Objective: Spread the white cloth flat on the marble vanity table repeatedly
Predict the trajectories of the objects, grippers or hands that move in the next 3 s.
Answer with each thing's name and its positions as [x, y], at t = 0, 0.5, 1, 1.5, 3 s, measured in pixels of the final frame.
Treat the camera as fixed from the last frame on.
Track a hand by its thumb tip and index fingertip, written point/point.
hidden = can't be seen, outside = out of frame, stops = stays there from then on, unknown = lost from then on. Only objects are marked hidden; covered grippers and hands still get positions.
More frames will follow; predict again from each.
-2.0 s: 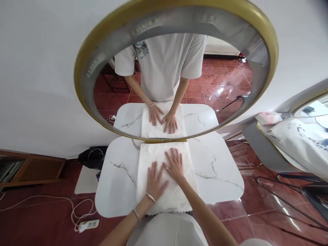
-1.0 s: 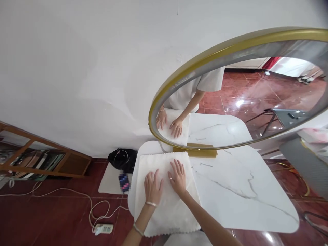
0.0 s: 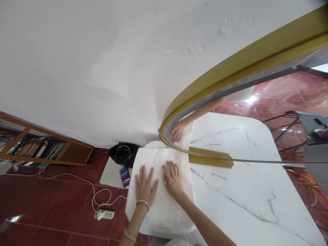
white cloth with scalloped edges: [160, 188] [161, 172] [156, 190] [156, 202] [301, 146]
left hand: [155, 179]/[153, 168] [158, 162]/[155, 152] [149, 181]/[146, 170] [138, 174]/[137, 176] [275, 66]/outside
right hand: [165, 176]/[162, 165] [162, 167]/[161, 156] [155, 189]/[153, 175] [155, 201]/[153, 187] unknown

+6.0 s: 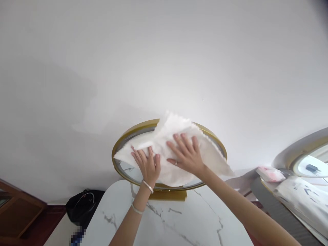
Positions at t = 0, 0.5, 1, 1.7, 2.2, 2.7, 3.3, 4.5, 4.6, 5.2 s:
white cloth with scalloped edges: [171, 152] [172, 186] [178, 149] [198, 194] [201, 218] [196, 244] outside outside outside outside
left hand: [157, 155]/[151, 144] [164, 195]/[164, 187] [179, 150]/[174, 139] [190, 202]/[193, 191] [172, 204]/[164, 190] outside outside [191, 207]/[190, 208] [190, 203]/[190, 204] [204, 219]/[197, 201]
right hand: [168, 159]/[167, 144] [173, 177]/[176, 175] [193, 154]/[193, 148] [225, 198]/[213, 193] [227, 230]/[225, 224] outside outside [244, 217]/[246, 221] [238, 209]/[240, 213] [211, 219]/[211, 205]

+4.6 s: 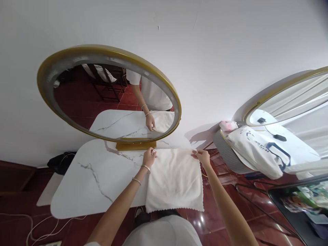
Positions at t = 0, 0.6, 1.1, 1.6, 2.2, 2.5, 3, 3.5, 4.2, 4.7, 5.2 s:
white cloth with scalloped edges: [174, 179] [174, 178] [171, 159] [173, 170] [175, 154] [176, 159] [176, 171] [175, 176] [148, 172] [122, 177] [119, 181]
left hand: [155, 151]/[155, 151] [166, 159]/[162, 149] [166, 139]/[161, 136] [168, 160]/[168, 150] [172, 157]/[173, 148] [170, 174]/[170, 162] [169, 167]/[169, 157] [166, 170]/[166, 160] [137, 162]/[135, 152] [111, 165]/[108, 155] [114, 164]/[113, 155]
right hand: [191, 150]/[193, 152] [173, 159]/[175, 151] [168, 141]/[171, 136] [175, 161]/[176, 152] [182, 147]/[182, 144] [180, 170]/[183, 159] [181, 165]/[184, 157] [179, 167]/[183, 160] [151, 161]/[154, 151] [126, 163]/[128, 154] [126, 164]/[129, 154]

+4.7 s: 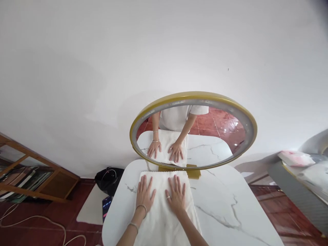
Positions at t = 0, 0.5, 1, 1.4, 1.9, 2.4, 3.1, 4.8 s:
white cloth with scalloped edges: [166, 208] [163, 214] [143, 200] [144, 191] [140, 208] [144, 186] [143, 224] [182, 209]
left hand: [152, 190]/[151, 178] [155, 190]/[155, 178] [139, 177]/[139, 168] [139, 169]/[142, 162] [136, 206]/[135, 192] [135, 183]/[136, 175] [127, 238]/[125, 220] [172, 202]/[189, 198]
right hand: [167, 190]/[169, 179] [169, 192]/[172, 180] [149, 179]/[152, 168] [145, 166]/[152, 159] [145, 202]/[145, 187] [141, 169]/[143, 161] outside/[132, 233] [186, 205]/[203, 189]

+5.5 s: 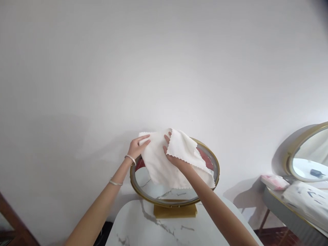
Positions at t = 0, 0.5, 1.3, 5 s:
white cloth with scalloped edges: [174, 161] [174, 160] [157, 172] [174, 180]
left hand: [150, 139]/[150, 135] [152, 145]/[157, 139] [139, 164]/[136, 154] [174, 193]/[175, 183]
right hand: [165, 147]/[165, 134] [185, 135]/[183, 135] [149, 165]/[141, 160] unknown

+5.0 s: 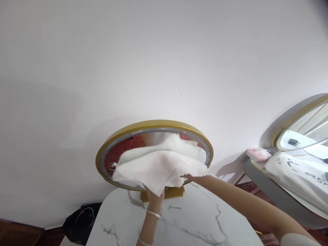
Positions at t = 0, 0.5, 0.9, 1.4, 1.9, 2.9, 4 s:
white cloth with scalloped edges: [160, 169] [196, 161] [186, 196] [182, 202] [183, 211] outside [225, 244]
left hand: [159, 183]/[160, 173] [201, 170]/[201, 159] [184, 210]/[182, 196] [159, 214]/[159, 210] [173, 215]/[153, 209] outside [186, 195]/[186, 200]

